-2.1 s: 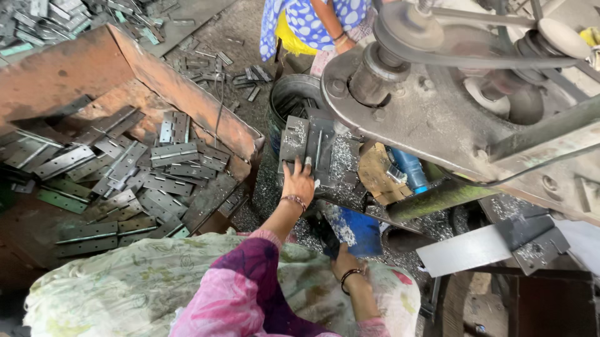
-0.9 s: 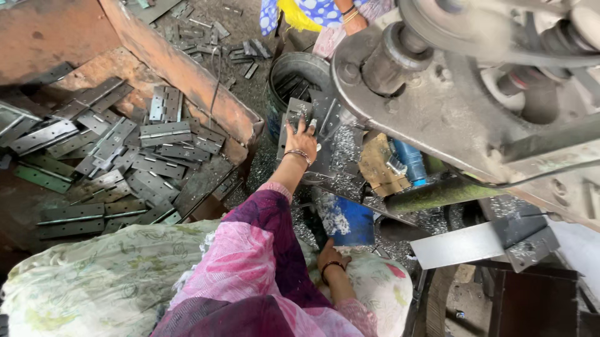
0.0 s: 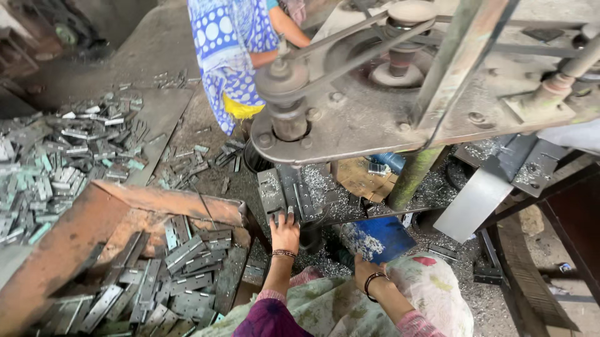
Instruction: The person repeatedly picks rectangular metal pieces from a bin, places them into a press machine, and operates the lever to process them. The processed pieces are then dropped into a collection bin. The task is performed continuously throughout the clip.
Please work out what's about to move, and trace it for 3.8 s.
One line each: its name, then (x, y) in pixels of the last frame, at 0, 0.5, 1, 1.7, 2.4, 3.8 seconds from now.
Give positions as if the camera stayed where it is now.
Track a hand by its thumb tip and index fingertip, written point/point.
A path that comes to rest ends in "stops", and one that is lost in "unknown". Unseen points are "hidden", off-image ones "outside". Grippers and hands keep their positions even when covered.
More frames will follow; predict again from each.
steel butt hinge: (298, 199) (307, 207) (300, 205) (297, 198) (290, 187) (289, 172)
black cloth-wrapped machine lever: (341, 255) (358, 259) (349, 258) (336, 257) stops
left hand: (297, 228)/(295, 224) (287, 211)/(285, 211) (287, 211)/(277, 206) (298, 222)/(296, 218) (293, 213)/(290, 211) (292, 197)/(286, 194)
right hand: (359, 275)/(361, 255) (334, 223)/(341, 210) (321, 217)/(313, 205) (356, 283)/(355, 260) (355, 279)/(351, 257) (347, 288)/(353, 269)

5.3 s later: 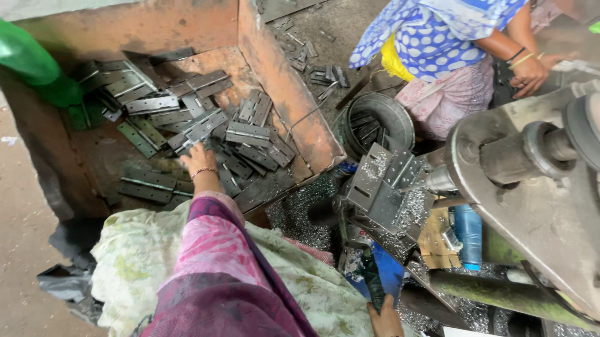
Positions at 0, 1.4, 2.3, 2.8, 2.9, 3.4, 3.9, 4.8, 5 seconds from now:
steel butt hinge: hidden (397, 181) (398, 192) (398, 190) (397, 188) (395, 186) (401, 183) (405, 176) (407, 173)
black cloth-wrapped machine lever: (373, 284) (381, 282) (375, 273) (376, 271) (375, 273) (373, 271) (363, 262) (370, 274) (365, 279)
left hand: (209, 153)/(208, 153) (370, 192)/(382, 186) (380, 220)/(374, 219) (378, 214)/(370, 213) (379, 211)/(371, 211) (381, 212)/(372, 206) (384, 210)/(379, 203) (383, 199)/(374, 196) (388, 189)/(380, 186)
right hand: (368, 301)/(384, 297) (376, 301)/(388, 294) (371, 303)/(382, 292) (366, 295)/(378, 293) (368, 295)/(380, 292) (370, 294)/(384, 286) (355, 285)/(366, 291) (367, 298)/(380, 293) (363, 298)/(373, 292)

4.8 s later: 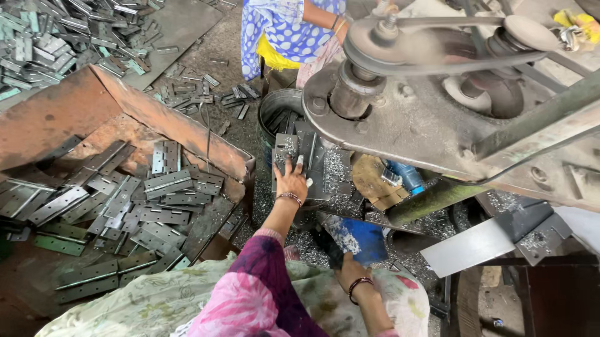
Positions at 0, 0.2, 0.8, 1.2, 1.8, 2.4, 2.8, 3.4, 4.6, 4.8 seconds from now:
steel butt hinge: (312, 152) (313, 148) (306, 162) (307, 191) (333, 190) (313, 182) (312, 180) (310, 175) (310, 164) (310, 158)
black cloth-wrapped machine lever: (330, 249) (330, 255) (331, 255) (330, 256) (342, 268) (332, 259) (326, 253) (323, 250) (326, 245) (322, 251)
left hand: (303, 181)/(298, 182) (304, 170)/(300, 170) (302, 191)/(295, 186) (296, 215)/(296, 207) (309, 191)/(311, 186) (311, 208)/(303, 199) (306, 202)/(302, 197) (306, 201)/(302, 198) (308, 198)/(303, 195) (309, 192)/(303, 191)
right hand: (338, 271)/(348, 260) (337, 273)/(344, 262) (336, 273)/(347, 262) (334, 273)/(345, 263) (346, 202)/(347, 197) (321, 223)/(327, 202) (328, 267)/(338, 258) (327, 268)/(336, 258) (332, 264)/(339, 253) (327, 270)/(336, 258)

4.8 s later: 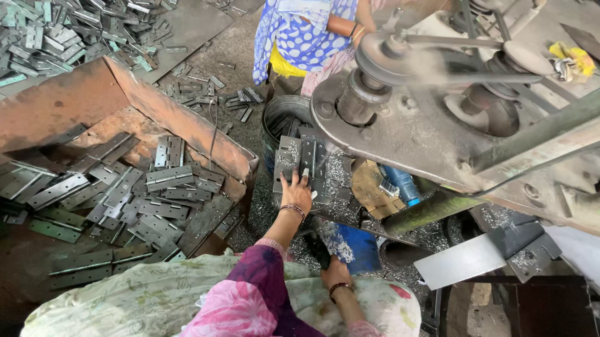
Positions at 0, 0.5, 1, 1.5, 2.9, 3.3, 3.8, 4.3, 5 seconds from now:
steel butt hinge: (314, 159) (313, 154) (316, 146) stops
steel butt hinge: (132, 257) (132, 257) (132, 257) (132, 257) (138, 251) (138, 251) (133, 251) (204, 229) (306, 197)
black cloth-wrapped machine lever: (320, 251) (322, 245) (320, 248) (330, 245) (332, 242) (331, 241) (327, 242) stops
left hand: (311, 192)/(304, 191) (308, 184)/(303, 182) (309, 173)/(305, 171) (223, 194)/(212, 191) (161, 238)/(157, 249) (178, 230)/(170, 232) (148, 226)/(149, 227) (159, 215)/(169, 205) (290, 177)/(282, 165)
right hand: (323, 271)/(332, 260) (328, 261)/(335, 253) (322, 263)/(331, 256) (336, 260)/(345, 250) (336, 258)/(347, 254) (335, 256)/(347, 251) (332, 261)/(342, 254) (327, 265)/(335, 257) (327, 264)/(334, 255)

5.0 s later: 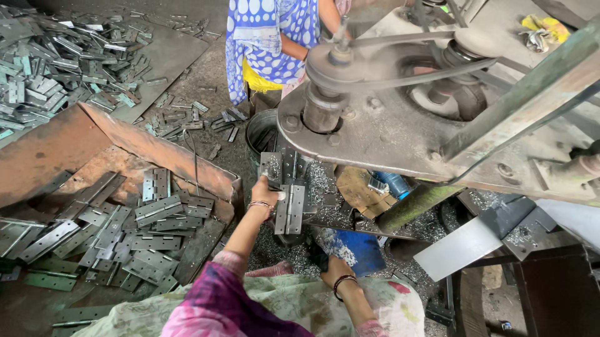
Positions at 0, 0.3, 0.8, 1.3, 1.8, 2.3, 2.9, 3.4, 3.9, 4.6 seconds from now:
steel butt hinge: (290, 210) (301, 195) (297, 190) (298, 185) (293, 183) (293, 176) (295, 168) (292, 166) (294, 158) (295, 202)
left hand: (276, 192)/(267, 181) (299, 209)/(295, 201) (296, 215)/(298, 215) (300, 212)/(299, 212) (295, 205)/(289, 203) (294, 202)/(291, 200) (296, 198)/(293, 192) (292, 190)/(288, 186) (292, 186)/(291, 180) (288, 229)/(287, 223)

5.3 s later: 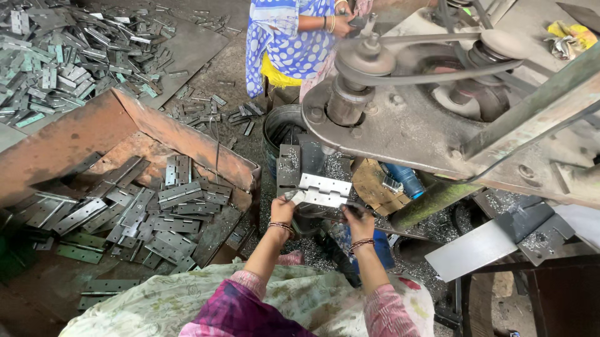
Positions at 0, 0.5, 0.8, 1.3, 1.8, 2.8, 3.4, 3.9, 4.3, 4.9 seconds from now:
steel butt hinge: (324, 191) (314, 192) (314, 183) (315, 176) (314, 171) (312, 165) (312, 159) (313, 166) (313, 160) (311, 186)
black cloth-wrapped machine lever: (342, 263) (338, 259) (335, 257) (331, 253) (334, 261) (332, 252) (330, 249) (333, 248) (330, 248) (332, 252)
left hand: (299, 199)/(301, 193) (308, 205)/(300, 197) (310, 208)/(308, 202) (311, 202)/(307, 200) (310, 191)/(307, 189) (317, 196)/(315, 195) (317, 193)/(315, 190) (316, 198)/(311, 194) (318, 195)/(315, 191) (308, 217)/(306, 210)
right hand: (343, 209)/(345, 205) (328, 218)/(328, 207) (332, 238)/(337, 222) (338, 272)/(346, 265) (343, 274)/(351, 259) (340, 271)/(352, 261) (340, 270)/(347, 264) (343, 269)/(354, 260) stops

